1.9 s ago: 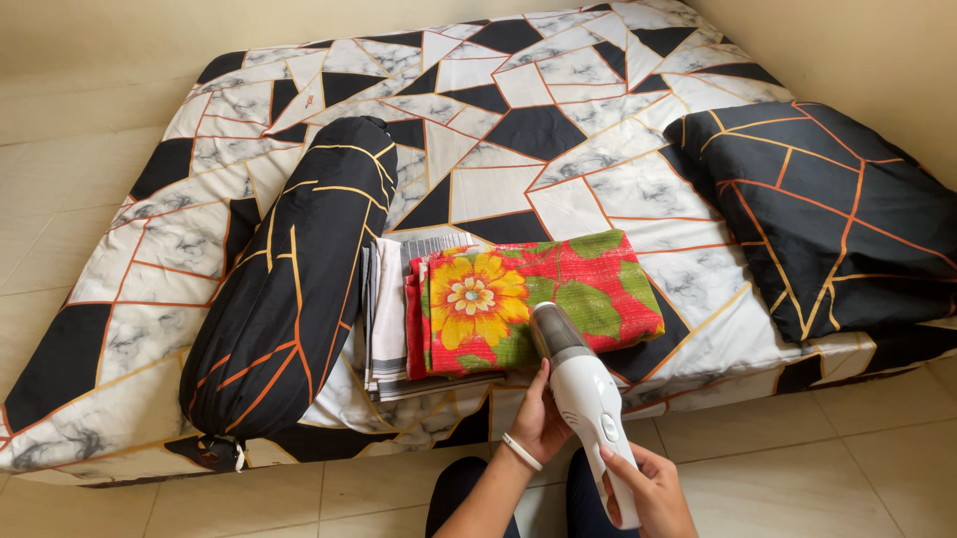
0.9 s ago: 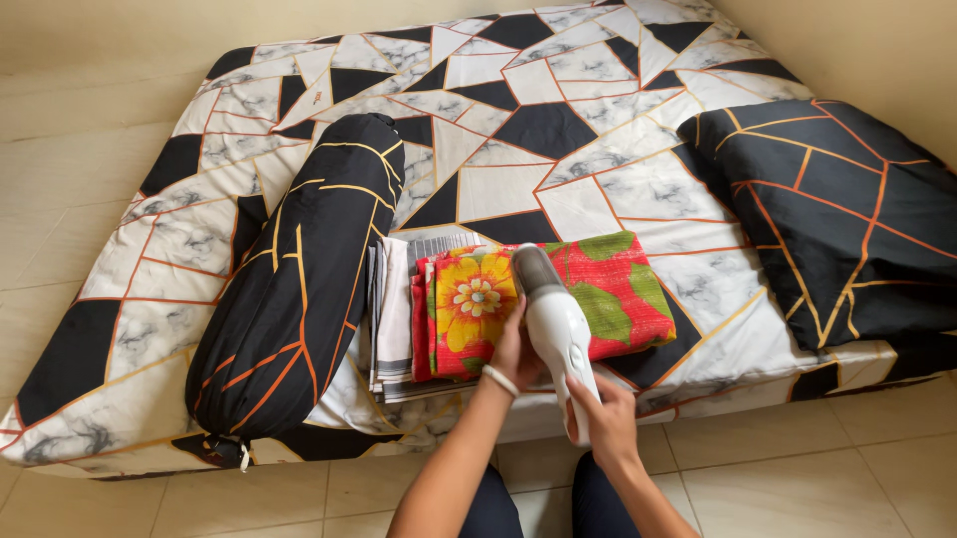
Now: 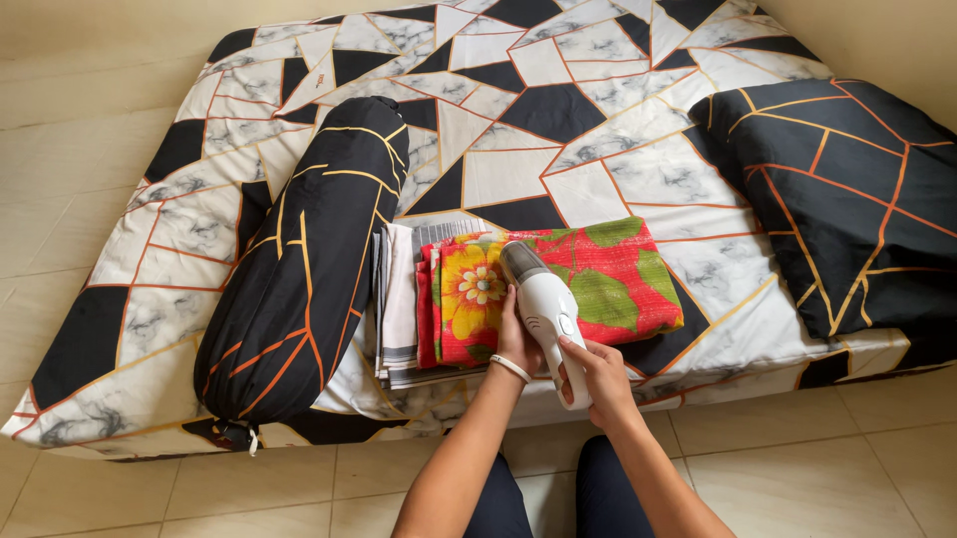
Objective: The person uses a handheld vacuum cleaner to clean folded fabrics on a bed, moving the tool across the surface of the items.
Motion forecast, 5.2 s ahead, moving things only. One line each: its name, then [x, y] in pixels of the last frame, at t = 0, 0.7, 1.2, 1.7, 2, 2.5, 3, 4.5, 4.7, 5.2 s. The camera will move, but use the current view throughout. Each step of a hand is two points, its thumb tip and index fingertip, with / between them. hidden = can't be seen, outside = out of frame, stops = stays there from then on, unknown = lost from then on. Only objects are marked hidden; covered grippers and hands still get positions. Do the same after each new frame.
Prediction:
white handheld vacuum cleaner: [546, 311] [564, 356] [579, 393] [587, 415] [594, 430] [544, 316] [529, 308] [547, 401] [552, 411] [559, 431]
left hand: [509, 285]/[544, 284] [520, 325]/[561, 326] [535, 361]/[575, 367] [542, 388]/[577, 391] [545, 395]/[584, 400] [506, 290]/[543, 293] [493, 288]/[525, 284] [506, 374]/[542, 370] [510, 385]/[549, 383] [515, 406]/[559, 405]
right hand: [565, 337]/[558, 355] [589, 390]/[578, 410] [612, 440]/[597, 462] [623, 472]/[608, 484] [623, 496]/[624, 479] [569, 353]/[558, 370] [547, 334]/[542, 355] [575, 445]/[562, 462] [578, 457]/[564, 474] [586, 486]/[578, 484]

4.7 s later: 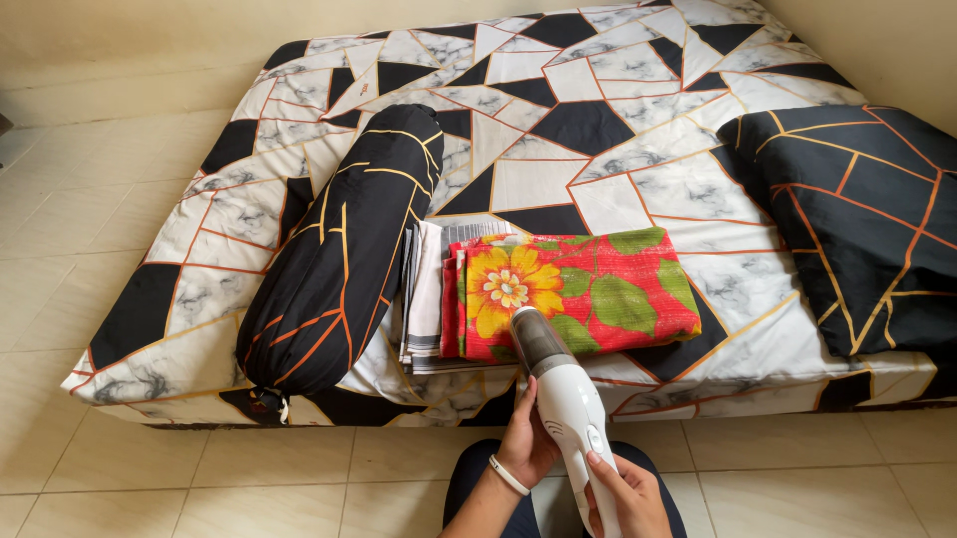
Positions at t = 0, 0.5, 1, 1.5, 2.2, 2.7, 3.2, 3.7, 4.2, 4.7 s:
white handheld vacuum cleaner: [570, 407] [576, 428] [562, 363] [524, 302] [533, 347] [543, 396] [549, 419] [553, 442] [516, 315] [504, 308]
left hand: [530, 377]/[568, 379] [534, 397]/[576, 401] [521, 338]/[563, 340] [493, 285]/[527, 284] [497, 324]/[536, 324] [503, 369]/[547, 369] [509, 394]/[555, 397] [513, 419]/[561, 421] [479, 300]/[525, 298] [471, 293]/[511, 296]
right hand: [593, 452]/[578, 469] [600, 485]/[591, 485] [585, 423]/[576, 434] [537, 328]/[531, 351] [551, 375]/[543, 400] [564, 440]/[549, 453] [571, 473]/[560, 471] [582, 497]/[578, 492] [527, 359]/[520, 372] [513, 336]/[507, 354]

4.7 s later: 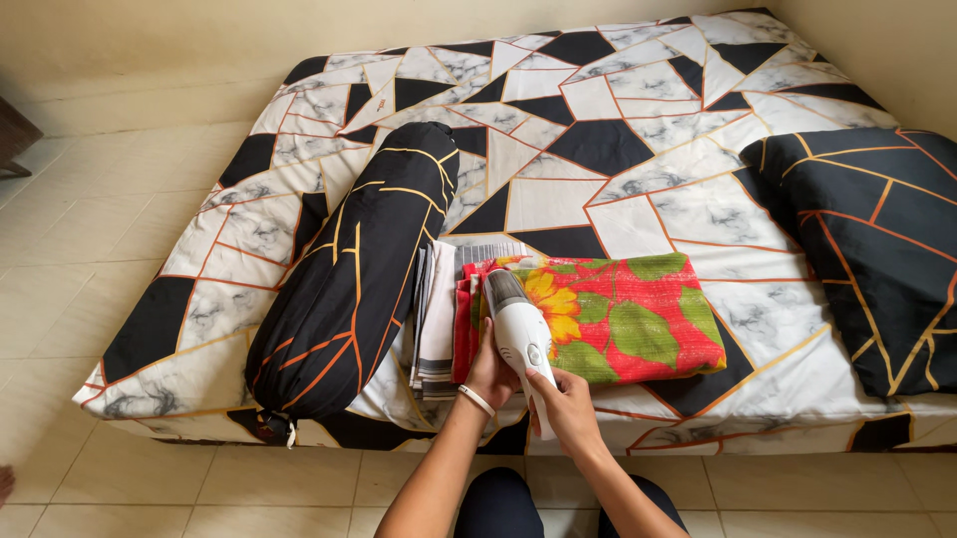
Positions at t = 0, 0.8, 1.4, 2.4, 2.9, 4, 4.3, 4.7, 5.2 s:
white handheld vacuum cleaner: [520, 336] [532, 416] [535, 460] [482, 505] [481, 505] [477, 513] [482, 505] [486, 503] [484, 513]
folded red floral blanket: [589, 320] [589, 320] [589, 320] [589, 320] [582, 325] [621, 286] [613, 297] [609, 292] [608, 302]
left hand: [485, 319]/[527, 322] [491, 391]/[538, 392] [493, 439]/[543, 441] [463, 517]/[499, 488] [467, 511]/[508, 479] [464, 523]/[500, 484] [464, 514]/[512, 481] [466, 518]/[523, 492] [468, 529]/[518, 492]
right hand: [530, 369]/[523, 387] [547, 467]/[536, 471] [550, 529]/[550, 507] [673, 416]/[661, 414] [691, 329]/[692, 340] [529, 307]/[538, 292] [502, 338]/[518, 314] [611, 346]/[612, 316] [582, 349]/[584, 322]

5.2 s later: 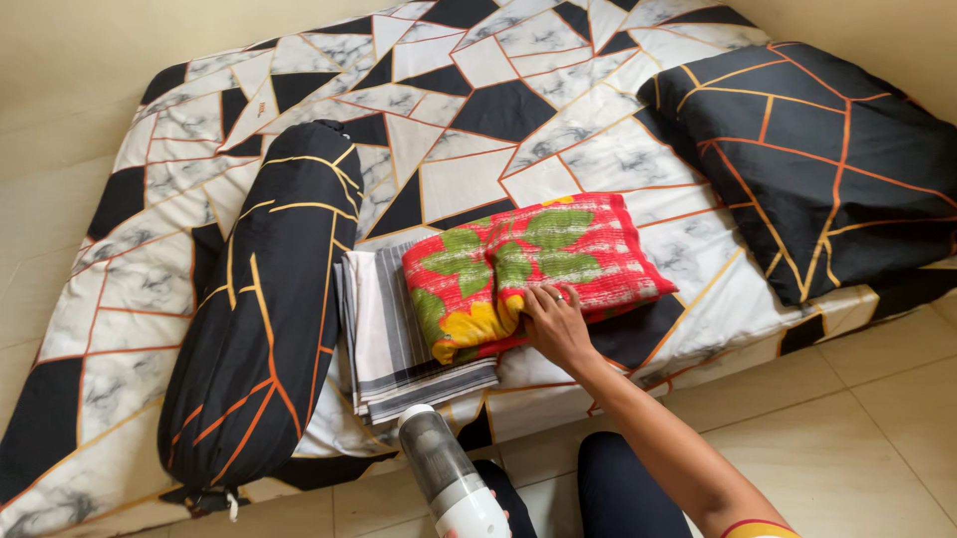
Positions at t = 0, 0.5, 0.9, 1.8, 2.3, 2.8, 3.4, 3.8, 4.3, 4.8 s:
white handheld vacuum cleaner: [461, 499] [447, 504] [442, 517] [510, 418] [561, 300] [625, 363] [588, 296] [563, 247] [541, 188] [493, 238]
folded red floral blanket: [534, 275] [539, 274] [529, 283] [530, 254] stops
left hand: [447, 519]/[492, 470] [435, 526]/[474, 474] outside/[469, 485] [500, 403]/[500, 385] [493, 365]/[462, 320] [527, 468]/[491, 411] [521, 422]/[489, 376] [489, 365]/[456, 316] [476, 302]/[445, 253] [446, 263]/[444, 255]
right hand: [527, 320]/[523, 294] [423, 347]/[407, 327] [471, 335]/[478, 290] [516, 493]/[542, 427] [585, 381]/[586, 371] [626, 421]/[623, 431] [590, 345]/[587, 351] [563, 294]/[560, 301] [547, 236]/[543, 243] [520, 271]/[516, 285]

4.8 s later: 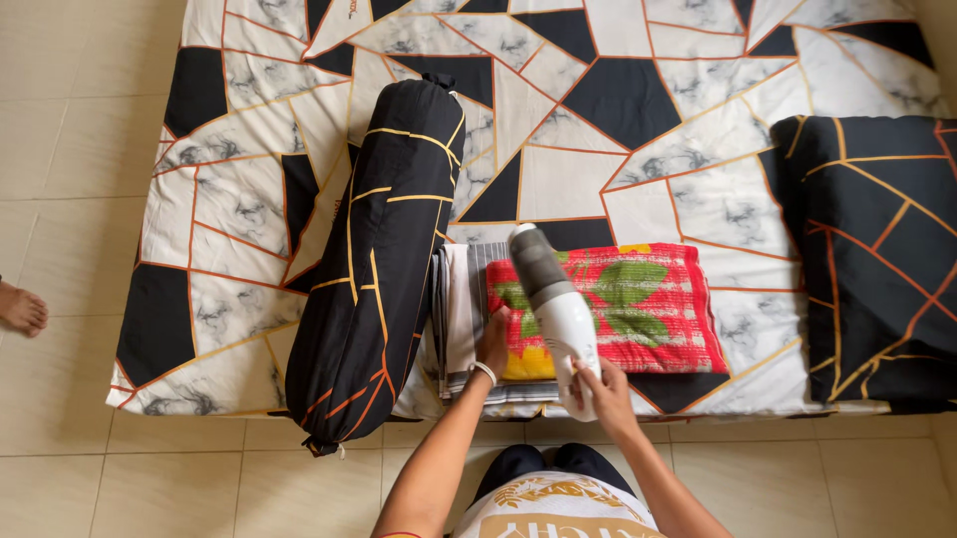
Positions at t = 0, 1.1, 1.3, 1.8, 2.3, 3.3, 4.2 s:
white handheld vacuum cleaner: [562, 320] [489, 311] [489, 309] [490, 319] [493, 334] [544, 387] [531, 303]
left hand: [513, 319]/[509, 300] [470, 274]/[479, 272] [471, 274]/[481, 274] [475, 281]/[483, 282] [473, 298]/[480, 303] [508, 359]/[503, 374] [513, 268]/[504, 272]
right hand: [582, 362]/[576, 368] [490, 346]/[485, 352] [491, 345]/[486, 352] [491, 349]/[485, 360] [497, 360]/[493, 376] [571, 388]/[559, 411] [538, 324]/[530, 338]

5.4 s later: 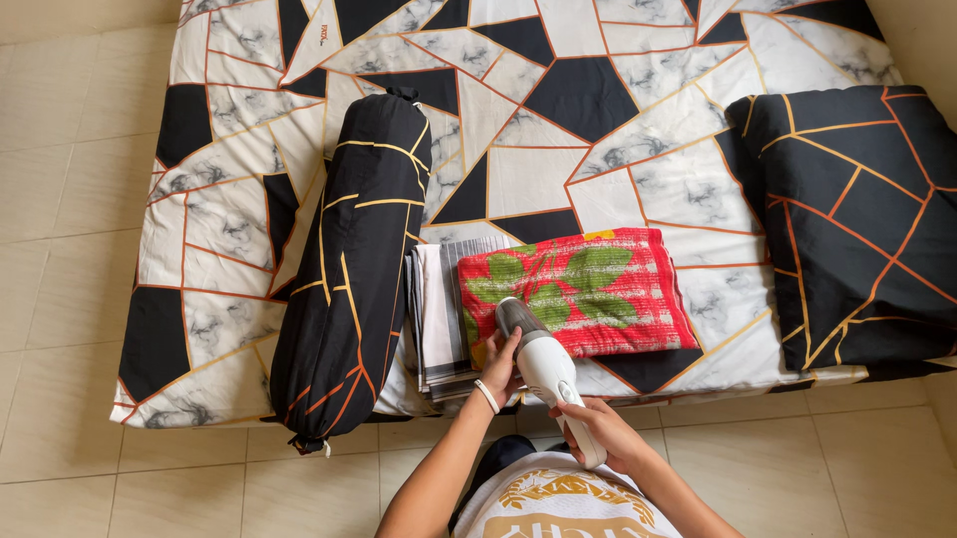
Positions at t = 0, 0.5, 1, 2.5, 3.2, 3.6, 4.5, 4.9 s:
white handheld vacuum cleaner: [546, 369] [551, 380] [563, 392] [559, 316] [577, 349] [592, 373] [591, 355] [580, 302]
left hand: [517, 330]/[507, 327] [522, 342]/[509, 338] [532, 354]/[518, 354] [539, 276]/[534, 269] [555, 310]/[539, 306] [564, 331]/[546, 328] [567, 314]/[549, 309] [572, 270]/[558, 251]
right hand: [561, 400]/[552, 417] [570, 412]/[559, 430] [583, 422]/[574, 442] [569, 346]/[563, 361] [589, 382]/[582, 401] [605, 404]/[599, 426] [604, 394]/[597, 409] [587, 333]/[579, 349]

